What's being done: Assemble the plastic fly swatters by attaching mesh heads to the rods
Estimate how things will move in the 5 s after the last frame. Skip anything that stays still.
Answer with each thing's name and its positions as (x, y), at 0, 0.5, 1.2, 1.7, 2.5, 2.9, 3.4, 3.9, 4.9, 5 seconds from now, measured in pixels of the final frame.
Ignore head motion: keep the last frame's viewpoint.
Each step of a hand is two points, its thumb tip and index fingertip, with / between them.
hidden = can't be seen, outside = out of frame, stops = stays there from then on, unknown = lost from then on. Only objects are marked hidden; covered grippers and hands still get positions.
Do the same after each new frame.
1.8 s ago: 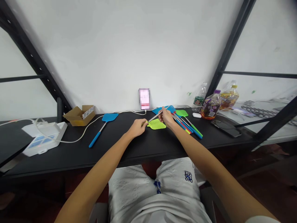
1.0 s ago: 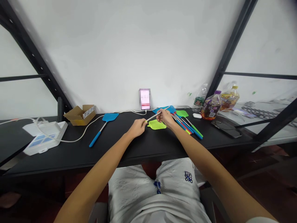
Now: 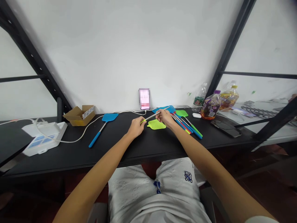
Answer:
metal rod with yellow handle: (151, 117) (151, 116) (151, 116) (151, 116) (151, 116) (151, 117) (149, 120) (148, 121) (143, 120) (143, 119)
right hand: (158, 110)/(157, 113) (158, 107)/(159, 115) (157, 108)/(156, 113) (156, 110)/(157, 112) (158, 110)/(159, 111) (157, 111)/(159, 113) (151, 114)/(153, 117) (149, 115)/(151, 119) (150, 127)/(157, 121) (150, 127)/(157, 122)

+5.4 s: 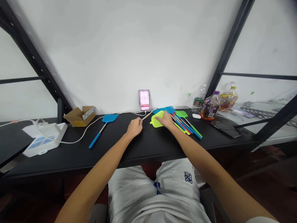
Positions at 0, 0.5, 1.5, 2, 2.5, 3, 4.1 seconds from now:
yellow-green mesh swatter head: (158, 119) (166, 113) (164, 115) (164, 115) (163, 115) (159, 98) (171, 97)
metal rod with yellow handle: (142, 120) (143, 122) (143, 123) (143, 123) (143, 123) (143, 117) (171, 117)
left hand: (142, 121)/(142, 124) (143, 122)/(144, 125) (142, 124)/(144, 126) (142, 124)/(144, 125) (142, 123)/(144, 125) (143, 119)/(145, 121) (135, 119)/(138, 117)
right hand: (155, 117)/(162, 115) (167, 107)/(170, 110) (165, 107)/(168, 112) (164, 108)/(167, 113) (164, 108)/(167, 113) (159, 108)/(160, 115) (169, 106)/(169, 109)

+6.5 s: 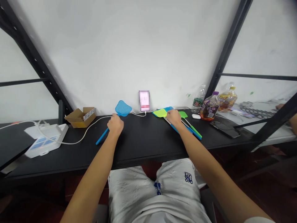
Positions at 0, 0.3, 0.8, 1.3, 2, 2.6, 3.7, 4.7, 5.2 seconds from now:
blue mesh swatter head: (123, 108) (143, 111) (155, 121) (155, 121) (155, 121) (155, 119) (157, 120) (158, 123) (158, 124)
metal rod with blue handle: (107, 131) (121, 126) (130, 129) (130, 129) (130, 129) (130, 129) (129, 130) (135, 128) (144, 123)
left hand: (118, 120)/(117, 117) (135, 118)/(135, 119) (144, 125)/(144, 127) (144, 125)/(144, 127) (145, 125)/(145, 127) (145, 125)/(144, 128) (147, 125)/(143, 130) (148, 124)/(149, 125) (146, 123)/(147, 123)
right hand: (170, 115)/(168, 116) (169, 115)/(167, 117) (168, 116)/(166, 117) (166, 117)/(162, 118) (165, 120)/(161, 120) (163, 119)/(161, 120) (163, 117)/(160, 117) (148, 122)/(151, 127) (158, 113)/(159, 119)

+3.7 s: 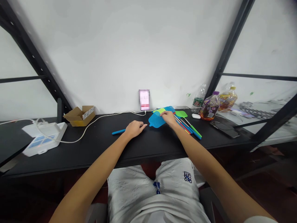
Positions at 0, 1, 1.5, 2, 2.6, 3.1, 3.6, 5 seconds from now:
metal rod with blue handle: (129, 129) (135, 127) (143, 122) (146, 120) stops
left hand: (147, 125)/(142, 129) (147, 123)/(148, 124) (146, 122)/(147, 122) (145, 122)/(146, 122) (142, 121)/(143, 122) (143, 122)/(144, 122) stops
right hand: (163, 117)/(160, 116) (148, 121)/(151, 126) (158, 112)/(159, 119) (165, 110)/(165, 115) (167, 109)/(167, 114) (167, 109)/(167, 114) (167, 109)/(167, 114) (163, 111)/(165, 116)

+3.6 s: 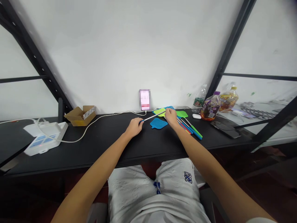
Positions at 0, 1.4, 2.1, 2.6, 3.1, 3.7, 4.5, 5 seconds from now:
blue mesh swatter head: (159, 123) (159, 123) (159, 123) (158, 124) (157, 125) (157, 124) (168, 114) (168, 114)
metal rod with blue handle: (148, 119) (147, 120) (145, 121) (142, 120) (141, 121) (141, 121) (145, 122) (145, 122)
right hand: (167, 109)/(167, 114) (163, 111)/(165, 116) (158, 112)/(160, 119) (155, 119)/(161, 119) (150, 125)/(160, 120) (150, 126)/(158, 120) (169, 105)/(172, 110) (169, 106)/(172, 110)

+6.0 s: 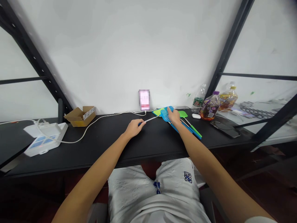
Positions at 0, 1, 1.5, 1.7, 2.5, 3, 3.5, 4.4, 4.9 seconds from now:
blue mesh swatter head: (168, 114) (167, 114) (166, 115) (166, 115) (165, 112) (169, 100) (183, 94) (166, 110) (166, 110)
metal rod with blue handle: (145, 122) (145, 122) (145, 123) (145, 123) (144, 121) (148, 122) (163, 113) (177, 123) (177, 123)
left hand: (145, 122)/(145, 125) (145, 123)/(145, 125) (145, 124)/(144, 126) (145, 124)/(144, 126) (145, 122)/(145, 124) (150, 122)/(151, 124) (151, 125)/(148, 128) stops
right hand: (168, 107)/(169, 113) (168, 107)/(170, 112) (167, 107)/(170, 111) (167, 108)/(170, 112) (170, 104)/(173, 106) (151, 113)/(151, 118) (167, 104)/(165, 110) (174, 115)/(178, 114) (167, 116)/(177, 116)

